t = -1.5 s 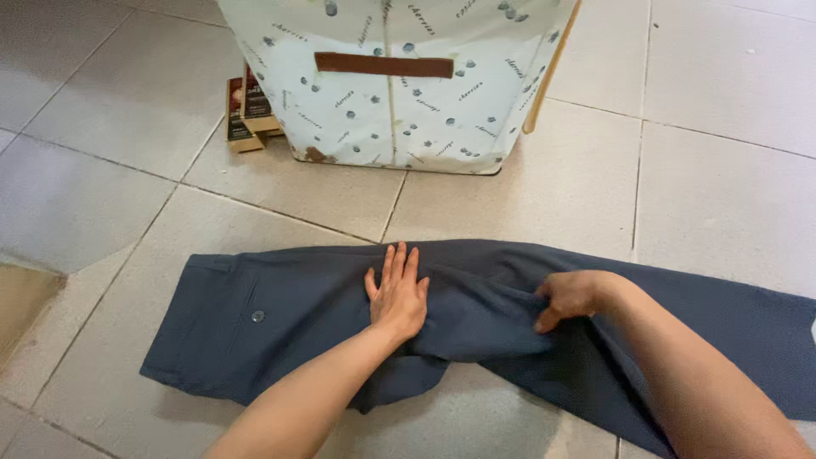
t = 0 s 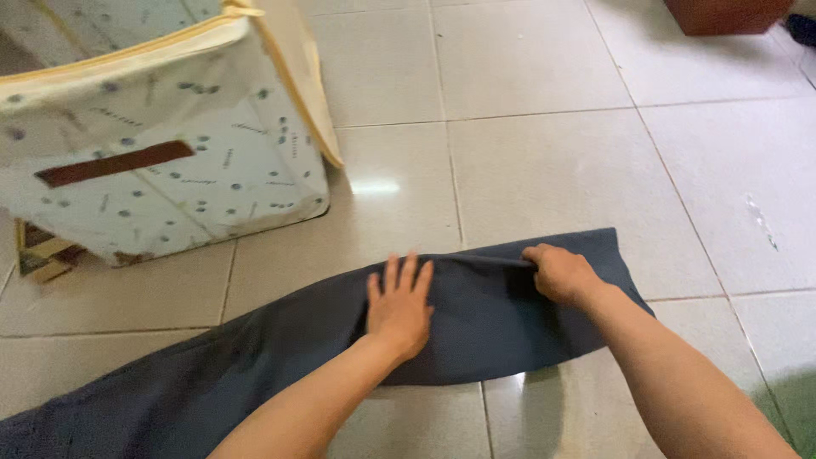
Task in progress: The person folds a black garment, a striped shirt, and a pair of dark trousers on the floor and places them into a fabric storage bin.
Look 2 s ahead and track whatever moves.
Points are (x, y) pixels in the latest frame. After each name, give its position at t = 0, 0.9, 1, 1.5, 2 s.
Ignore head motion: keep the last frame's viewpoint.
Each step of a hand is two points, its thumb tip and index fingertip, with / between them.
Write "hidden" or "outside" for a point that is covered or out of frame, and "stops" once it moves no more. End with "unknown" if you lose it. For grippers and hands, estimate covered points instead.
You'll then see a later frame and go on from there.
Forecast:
dark blue-gray trousers: (287, 357) (315, 321) (277, 335) (348, 328) (339, 345)
left hand: (428, 311)/(420, 267) (465, 245)/(454, 241) (456, 248)/(446, 233) outside outside/(291, 446)
right hand: (541, 275)/(526, 260) (599, 245)/(617, 227) (596, 236)/(612, 210) (368, 393)/(353, 382) (381, 333)/(379, 327)

